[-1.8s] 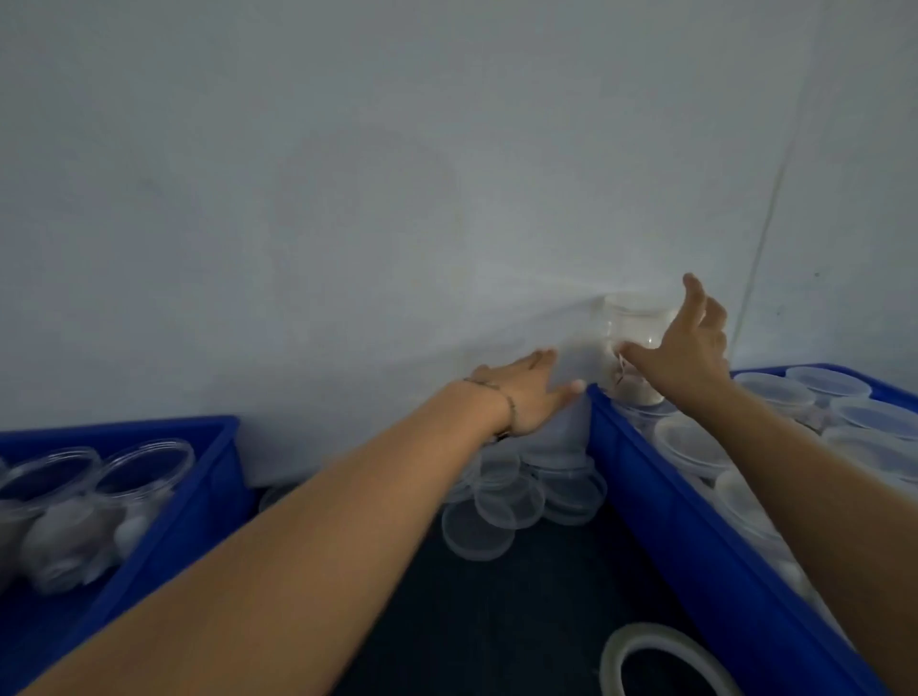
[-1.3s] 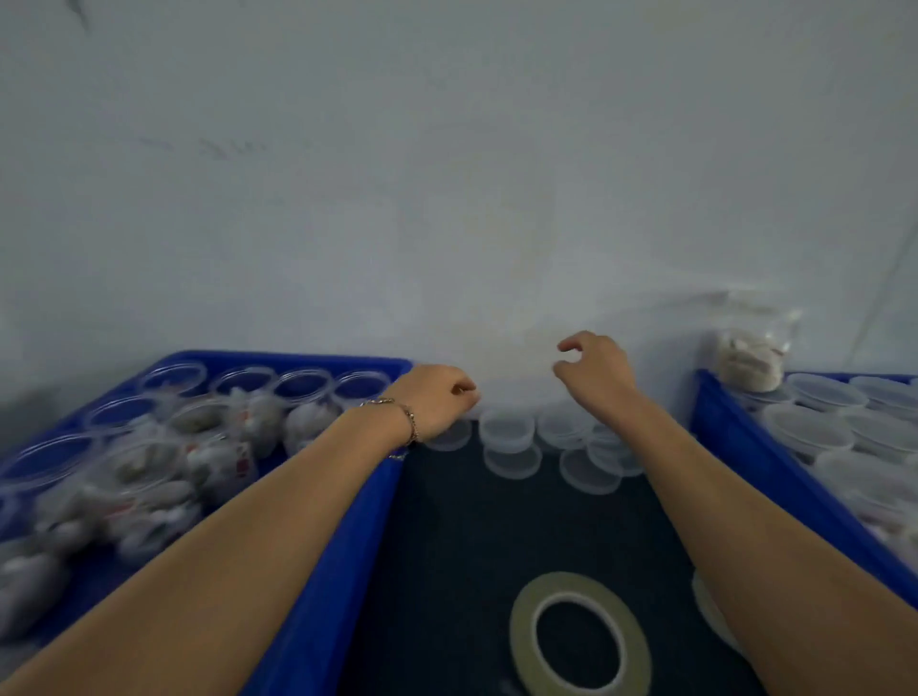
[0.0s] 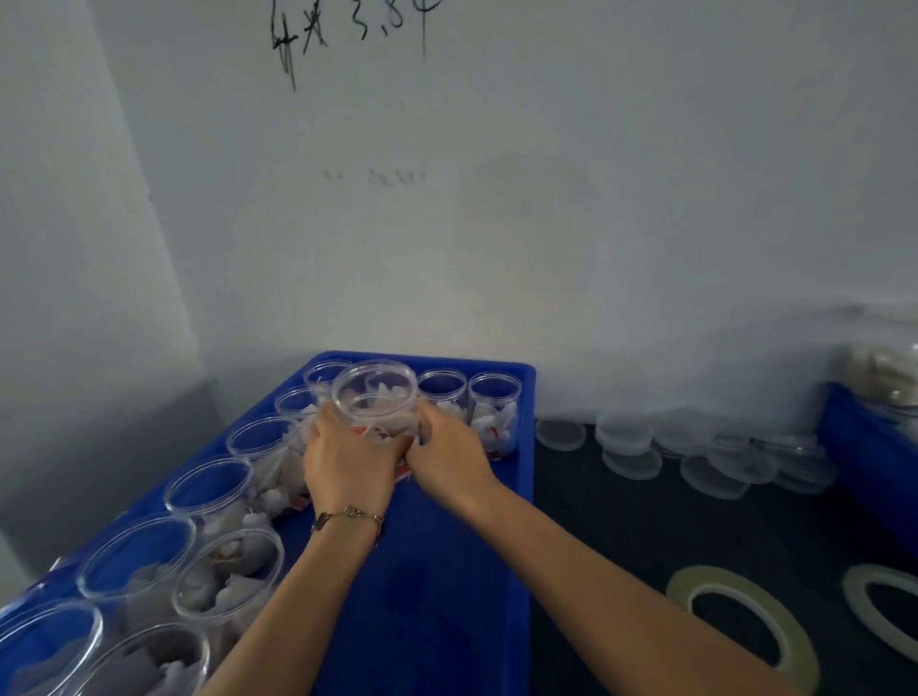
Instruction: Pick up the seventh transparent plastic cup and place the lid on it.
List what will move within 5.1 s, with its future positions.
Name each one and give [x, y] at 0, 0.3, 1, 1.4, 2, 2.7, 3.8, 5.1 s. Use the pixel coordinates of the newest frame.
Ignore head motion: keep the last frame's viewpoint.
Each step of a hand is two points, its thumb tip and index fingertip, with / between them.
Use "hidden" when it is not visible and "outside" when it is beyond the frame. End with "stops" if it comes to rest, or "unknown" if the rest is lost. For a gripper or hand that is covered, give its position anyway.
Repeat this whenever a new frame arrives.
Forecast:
clear plastic cup of tea bags: [379, 412] [566, 484] [646, 630] [636, 600] [664, 640] [681, 686] outside [629, 660]
round translucent plastic lid: [714, 476] [714, 476] [714, 476] [712, 475] [735, 560] [680, 570] [663, 560] [614, 515]
left hand: [413, 422]/[345, 398] [610, 477]/[522, 421] [678, 671]/[599, 566] [614, 577]/[587, 522] [715, 662]/[634, 556] [746, 685]/[681, 553] [749, 654]/[705, 564] [691, 603]/[628, 525]
right hand: [425, 442]/[402, 423] [603, 491]/[566, 421] [700, 571]/[673, 553] [704, 512]/[699, 460] [748, 516]/[725, 503] [682, 574]/[658, 548] [654, 556]/[598, 496] [585, 502]/[565, 474]

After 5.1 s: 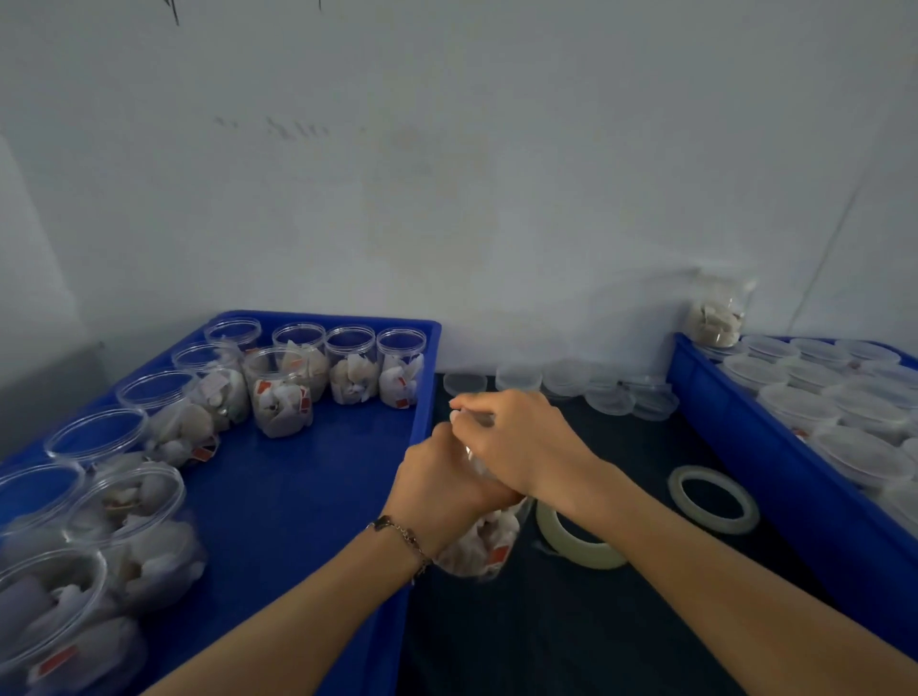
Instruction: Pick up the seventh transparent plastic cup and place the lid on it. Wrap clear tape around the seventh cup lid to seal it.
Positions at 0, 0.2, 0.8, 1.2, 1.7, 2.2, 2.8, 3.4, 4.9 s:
clear plastic cup of tea bags: [482, 524] [486, 529] [514, 538] [516, 523] [527, 528] [518, 517] [518, 517] [517, 522] [497, 523]
round translucent plastic lid: [485, 428] [483, 424] [537, 493] [513, 485] [526, 471] [515, 482] [515, 482] [515, 481] [498, 450]
yellowish roll of clear tape: [582, 531] [582, 531] [593, 522] [608, 528] [606, 528] [606, 546] [614, 521] [604, 518] [613, 498]
left hand: [527, 476]/[495, 434] [531, 482]/[499, 435] [564, 548]/[532, 461] [539, 544]/[486, 460] [581, 527]/[585, 491] [564, 553]/[556, 553] [522, 524]/[504, 515] [511, 517]/[463, 489] [512, 495]/[505, 432]
right hand: [453, 410]/[443, 394] [455, 414]/[448, 407] [579, 566]/[583, 536] [594, 534]/[619, 547] [592, 545]/[612, 549] [569, 570]/[572, 495] [573, 533]/[597, 448] [568, 522]/[598, 442] [621, 485]/[589, 443]

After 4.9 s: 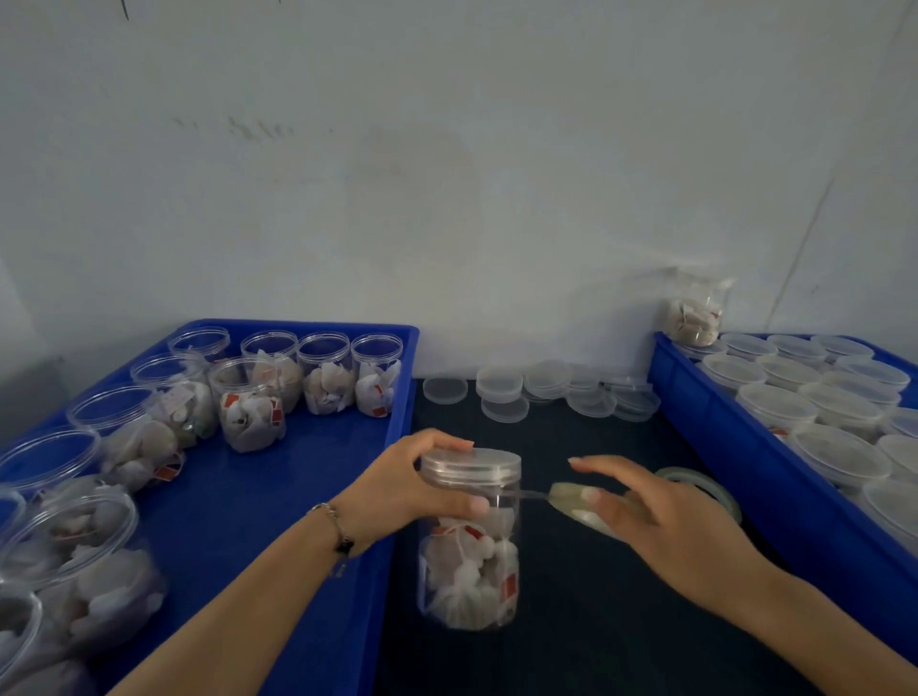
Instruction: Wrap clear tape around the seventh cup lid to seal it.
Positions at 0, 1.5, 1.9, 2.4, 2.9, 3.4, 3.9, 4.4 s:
clear plastic cup of tea bags: [469, 542] [466, 508] [466, 508] [466, 508] [466, 508] [468, 537] [467, 534] [464, 541]
round translucent plastic lid: [470, 464] [467, 493] [467, 493] [467, 493] [467, 493] [466, 497] [466, 496] [474, 492]
yellowish roll of clear tape: [592, 507] [570, 531] [578, 557] [550, 552] [539, 541] [525, 523] [525, 520] [540, 533]
left hand: [484, 512]/[479, 443] [566, 558]/[541, 525] [505, 566]/[505, 562] [465, 550]/[454, 553] [470, 539]/[445, 536] [461, 552]/[469, 470] [456, 562]/[464, 482] [501, 545]/[475, 438]
right hand: [595, 500]/[564, 454] [538, 532]/[531, 470] [538, 551]/[533, 488] [513, 548]/[517, 483] [508, 527]/[513, 461] [506, 526]/[491, 465] [509, 527]/[492, 466] [511, 552]/[502, 479]

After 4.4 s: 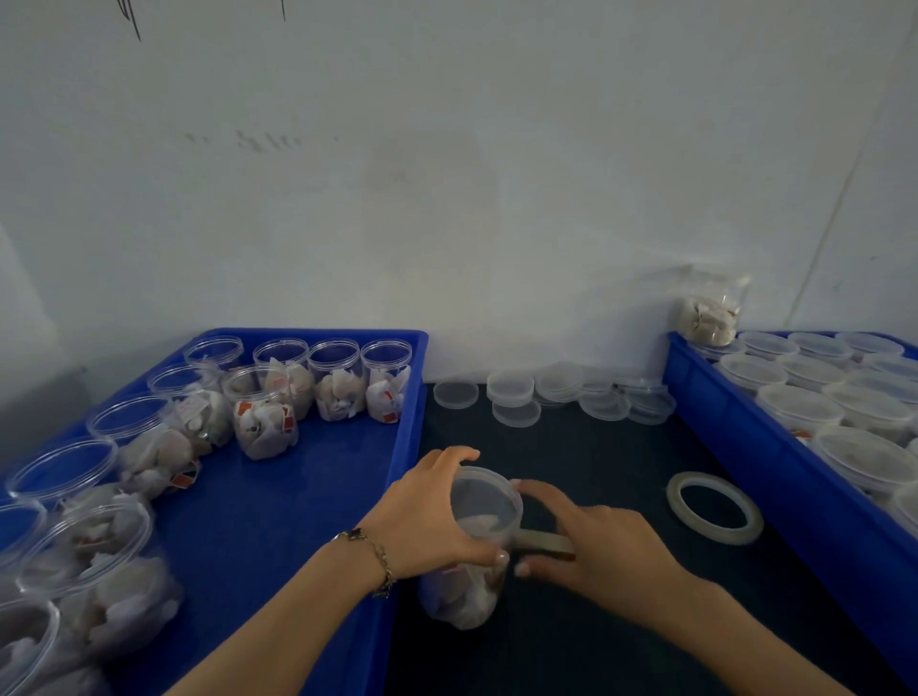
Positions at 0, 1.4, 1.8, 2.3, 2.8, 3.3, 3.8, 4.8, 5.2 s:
clear plastic cup of tea bags: [469, 552] [496, 559] [477, 536] [483, 523] [468, 523] [466, 514] [474, 513] [472, 508] [482, 521]
round translucent plastic lid: [480, 501] [502, 460] [495, 453] [482, 448] [475, 448] [474, 435] [480, 431] [481, 427] [491, 428]
yellowish roll of clear tape: [549, 542] hidden hidden hidden [533, 475] [575, 469] [589, 461] [612, 452] hidden
left hand: [509, 555]/[482, 445] [498, 460]/[483, 451] [456, 434]/[474, 471] [431, 439]/[489, 493] [521, 504]/[473, 462] [507, 473]/[456, 454] [503, 476]/[465, 455] [504, 477]/[476, 456] [503, 483]/[493, 485]
right hand: [521, 562]/[510, 486] [530, 494]/[535, 481] [534, 485]/[537, 489] [521, 472]/[527, 452] [510, 503]/[507, 461] [561, 499]/[553, 440] [569, 471]/[552, 436] [598, 464]/[602, 385] [560, 450]/[522, 398]

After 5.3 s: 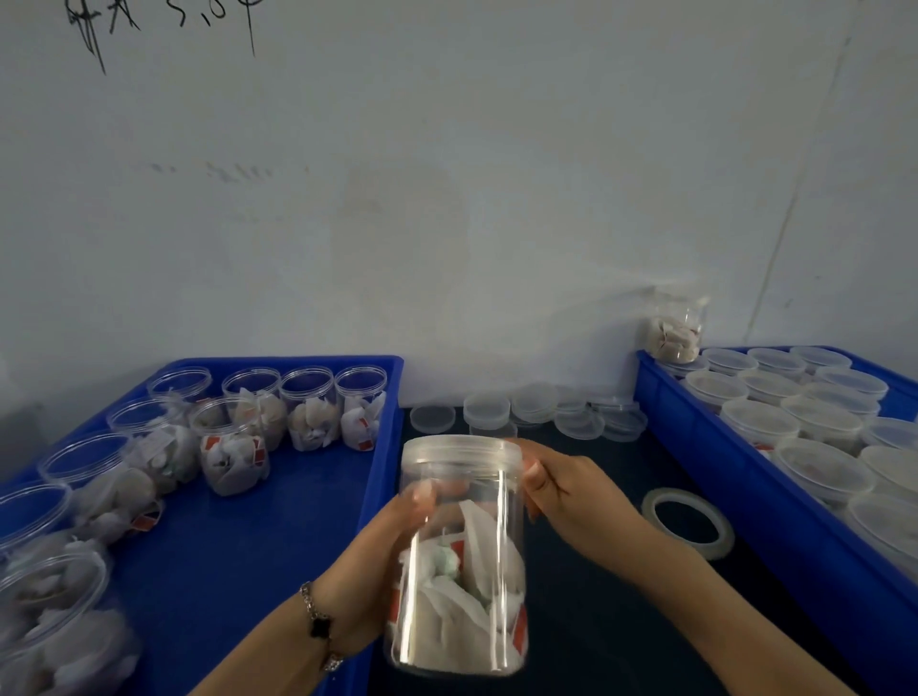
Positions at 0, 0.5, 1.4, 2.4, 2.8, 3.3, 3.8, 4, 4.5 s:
clear plastic cup of tea bags: [457, 552] [471, 531] [443, 528] [474, 592] [523, 625] [475, 639] [463, 639] [462, 636] [463, 627]
round translucent plastic lid: [465, 456] [479, 442] [442, 438] [486, 504] [504, 592] [478, 596] [472, 592] [473, 588] [468, 572]
yellowish roll of clear tape: hidden hidden [557, 435] hidden hidden [544, 595] [546, 592] [549, 596] [581, 563]
right hand: [531, 469]/[477, 457] [525, 457]/[488, 436] [551, 450]/[533, 405] [519, 501]/[487, 483] [515, 543]/[481, 501] [494, 632]/[495, 534] [519, 618]/[513, 593] [521, 608]/[507, 588] [537, 620]/[510, 584]

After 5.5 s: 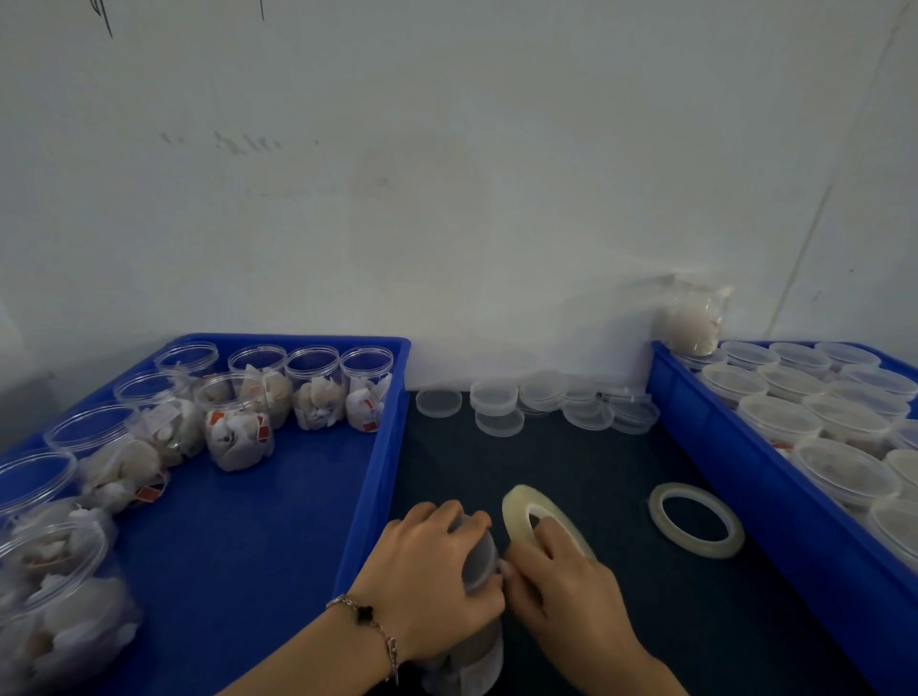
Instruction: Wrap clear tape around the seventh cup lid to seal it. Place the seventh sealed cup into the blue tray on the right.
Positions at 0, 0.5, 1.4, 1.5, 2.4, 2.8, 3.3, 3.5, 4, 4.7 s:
clear plastic cup of tea bags: [466, 614] [448, 581] [426, 594] [427, 593] [462, 623] [666, 367] [738, 319] [743, 330] [744, 329] [737, 338]
round translucent plastic lid: [468, 552] [446, 523] [430, 529] [431, 531] [467, 577] [676, 308] [747, 286] [753, 300] stops
yellowish roll of clear tape: [546, 534] [507, 476] [540, 521] [539, 523] [542, 532] stops
left hand: [508, 575]/[502, 502] [495, 556]/[502, 492] [485, 547]/[486, 475] [484, 542]/[486, 471] [537, 607]/[527, 496] [691, 319]/[625, 307] [758, 335]/[712, 314] [762, 362]/[712, 324] [761, 367]/[715, 320] [515, 408]/[527, 392]
right hand: [507, 560]/[523, 584] [493, 499]/[503, 522] [488, 557]/[502, 475] [493, 576]/[487, 500] [435, 652]/[475, 522] [640, 357]/[706, 324] [734, 327]/[773, 312] [719, 337]/[769, 322] [734, 366]/[782, 321] [552, 375]/[542, 364]

